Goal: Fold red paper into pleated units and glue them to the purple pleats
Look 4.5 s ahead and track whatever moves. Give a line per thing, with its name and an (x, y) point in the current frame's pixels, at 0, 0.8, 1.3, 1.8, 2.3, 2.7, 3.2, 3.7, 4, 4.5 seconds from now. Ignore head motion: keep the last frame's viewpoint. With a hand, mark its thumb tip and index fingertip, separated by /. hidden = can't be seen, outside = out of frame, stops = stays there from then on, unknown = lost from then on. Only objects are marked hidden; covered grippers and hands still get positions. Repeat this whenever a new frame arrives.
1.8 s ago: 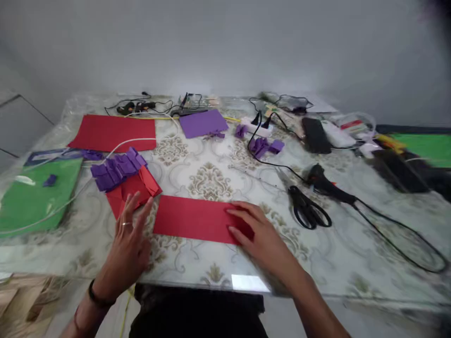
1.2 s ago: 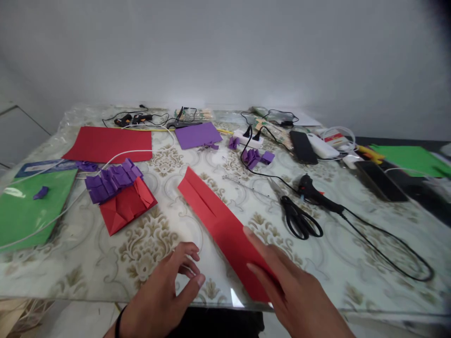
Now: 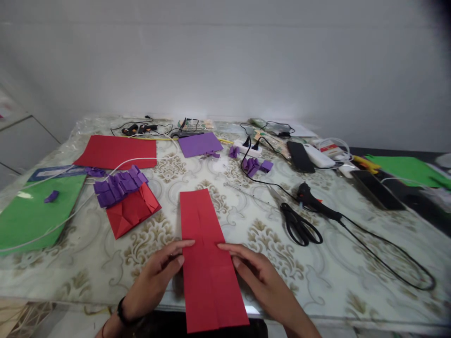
folded red paper strip: (207, 252) (219, 237) (221, 201) (230, 166) (217, 177) (209, 159) (226, 162) (200, 221) (199, 218) (211, 192)
left hand: (186, 256)/(194, 243) (197, 245)/(215, 239) (189, 141)/(206, 145) (219, 160)/(225, 138) (214, 147)/(225, 146) (201, 133)/(185, 164) (202, 191)/(231, 175) (184, 246)/(184, 232) (186, 245)/(187, 228) (207, 225)/(203, 202)
right hand: (231, 257)/(217, 247) (241, 247)/(226, 243) (272, 142)/(255, 140) (249, 146)/(240, 146) (252, 137)/(248, 142) (253, 129)/(246, 128) (263, 169)/(248, 169) (225, 237)/(215, 228) (220, 237)/(214, 231) (242, 215)/(233, 208)

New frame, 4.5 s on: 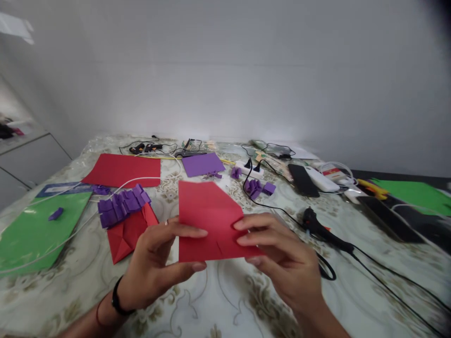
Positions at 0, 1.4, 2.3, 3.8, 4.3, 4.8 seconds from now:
folded red paper strip: (214, 225) (226, 141) (217, 149) (196, 130) (197, 132) (221, 135)
left hand: (210, 262)/(206, 235) (209, 160)/(182, 137) (221, 176)/(222, 162) (215, 170)/(211, 172) (215, 170)/(210, 174) (223, 183)/(224, 179)
right hand: (245, 253)/(236, 244) (259, 157)/(267, 157) (243, 165)/(240, 188) (232, 176)/(235, 204) (234, 170)/(224, 189) (225, 176)/(217, 177)

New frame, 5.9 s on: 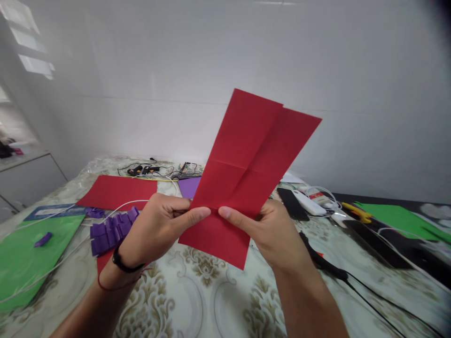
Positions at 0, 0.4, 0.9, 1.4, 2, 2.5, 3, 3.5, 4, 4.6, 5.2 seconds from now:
folded red paper strip: (240, 178) (248, 173) (243, 179) (225, 182) (197, 176) (191, 172) (192, 171) (182, 163) (175, 160) (169, 158) (162, 156)
left hand: (208, 210)/(172, 228) (205, 208)/(178, 226) (206, 203)/(185, 224) unknown
right hand: (217, 207)/(215, 204) (220, 204)/(219, 201) (218, 204)/(215, 199) (213, 208)/(206, 207) (223, 200)/(222, 217) (214, 206)/(221, 232) (216, 204)/(218, 225) (207, 206)/(200, 210) (208, 200)/(205, 196) (203, 201)/(200, 198) (195, 205)/(193, 201)

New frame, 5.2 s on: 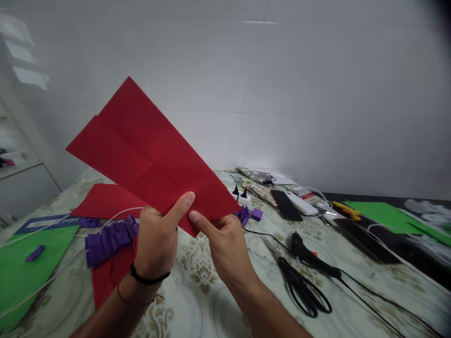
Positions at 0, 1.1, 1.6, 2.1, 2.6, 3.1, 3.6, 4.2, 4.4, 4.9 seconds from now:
folded red paper strip: (155, 165) (144, 162) (169, 168) (185, 175) (190, 169) (203, 171) (192, 164) (216, 275) (209, 272) (204, 252)
left hand: (193, 189)/(189, 195) (187, 188)/(182, 205) (197, 195)/(194, 198) (204, 203)/(200, 200) (206, 208)/(200, 203) (203, 215)/(203, 210) (197, 212)/(193, 211) (194, 231)/(208, 232) (189, 221)/(205, 211) (206, 228)/(205, 230)
right hand: (188, 212)/(186, 207) (196, 209)/(188, 203) (216, 196)/(215, 209) (212, 201)/(213, 206) (208, 203)/(206, 214) (207, 224)/(206, 225) (229, 215)/(232, 217) (221, 204)/(213, 217) (218, 218)/(216, 221) (216, 224)/(211, 223)

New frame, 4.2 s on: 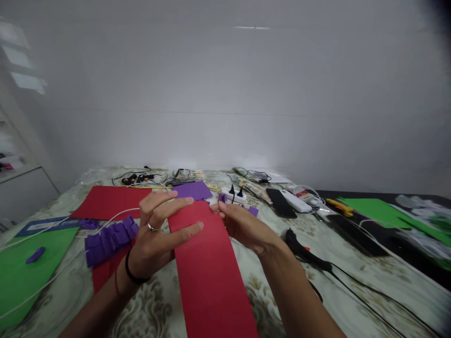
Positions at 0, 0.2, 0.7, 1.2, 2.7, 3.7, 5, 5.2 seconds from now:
folded red paper strip: (209, 268) (202, 265) (198, 246) (191, 250) (204, 243) (216, 238) (190, 241) (190, 247)
left hand: (189, 227)/(202, 228) (185, 218)/(198, 208) (200, 224)/(200, 226) (196, 227)/(187, 242) (194, 235)/(197, 231) (169, 216)/(170, 211) unknown
right hand: (214, 202)/(208, 215) (211, 215)/(210, 218) (208, 220)/(204, 220) (204, 227)/(200, 227) (201, 237)/(212, 245) (218, 228)/(224, 236) (200, 232)/(201, 235) (201, 237)/(205, 239)

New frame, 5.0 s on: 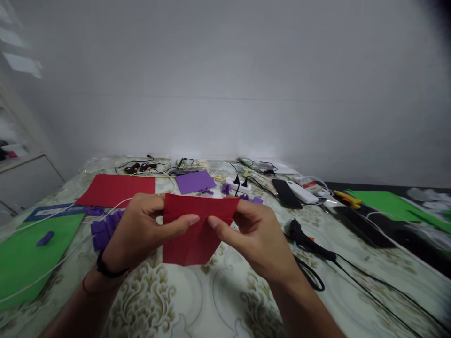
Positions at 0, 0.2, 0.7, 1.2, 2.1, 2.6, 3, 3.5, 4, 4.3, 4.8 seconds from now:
folded red paper strip: (196, 227) (196, 233) (184, 229) (207, 259) (197, 255) (197, 253) (197, 256) (195, 284) (187, 288) (193, 292) (202, 291)
right hand: (207, 219)/(207, 222) (208, 224)/(212, 226) (221, 215)/(227, 220) (217, 235)/(220, 222) (211, 239)/(213, 239) (209, 244)/(210, 233) (207, 244)/(206, 237) (202, 252)/(201, 254) (214, 254)/(217, 258) (205, 255)/(204, 255) (201, 254)/(199, 260)

